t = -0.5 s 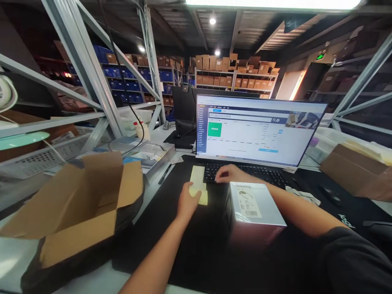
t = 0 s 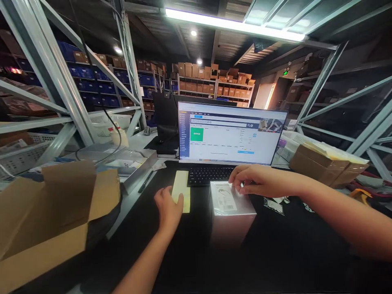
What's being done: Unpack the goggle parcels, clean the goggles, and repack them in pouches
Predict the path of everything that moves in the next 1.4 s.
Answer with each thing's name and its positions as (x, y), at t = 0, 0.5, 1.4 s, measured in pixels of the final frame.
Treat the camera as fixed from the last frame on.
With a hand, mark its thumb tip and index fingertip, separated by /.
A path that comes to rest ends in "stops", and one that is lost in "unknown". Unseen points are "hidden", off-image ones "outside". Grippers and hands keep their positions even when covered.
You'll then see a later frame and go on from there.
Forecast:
right hand: (238, 192)/(238, 197) (234, 190)/(235, 194) (242, 179)/(236, 165)

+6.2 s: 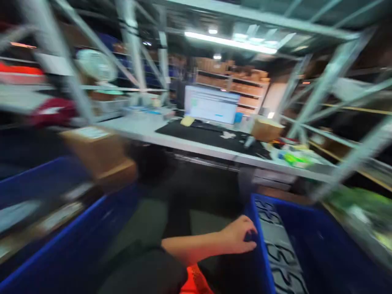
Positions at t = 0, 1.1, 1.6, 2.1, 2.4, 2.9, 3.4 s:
left hand: (252, 249)/(256, 237) (79, 261)/(75, 255) outside outside (62, 259)/(67, 257) (74, 238)/(77, 233) (39, 264)/(44, 258)

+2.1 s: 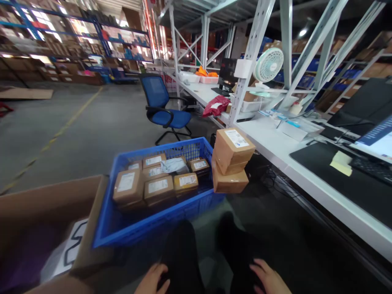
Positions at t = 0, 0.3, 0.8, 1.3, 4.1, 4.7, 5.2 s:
brown parcel with blue-marked label: (234, 147) (234, 147) (234, 147) (234, 147) (237, 151) (254, 170) (272, 191)
left hand: (166, 279)/(169, 274) (185, 249)/(187, 246) (196, 236)/(198, 231) (176, 235)/(179, 229) unknown
right hand: (259, 282)/(247, 263) (254, 266)/(243, 250) (244, 241)/(239, 234) (206, 220)/(197, 216) (253, 167)/(251, 162) (282, 181)/(262, 175) (303, 207)/(279, 204)

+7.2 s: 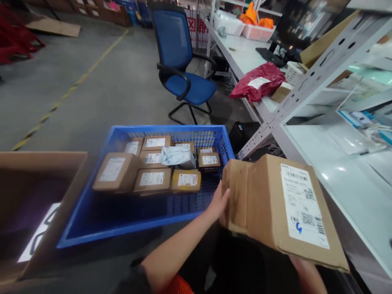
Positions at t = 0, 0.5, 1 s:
brown parcel with blue-marked label: (294, 211) (276, 192) outside
medium brown labelled parcel: (240, 196) (236, 184) hidden
wide brown taped parcel: (227, 196) (235, 192) (354, 290)
left hand: (233, 191)/(225, 182) (239, 181)/(239, 176) (298, 157)/(291, 168)

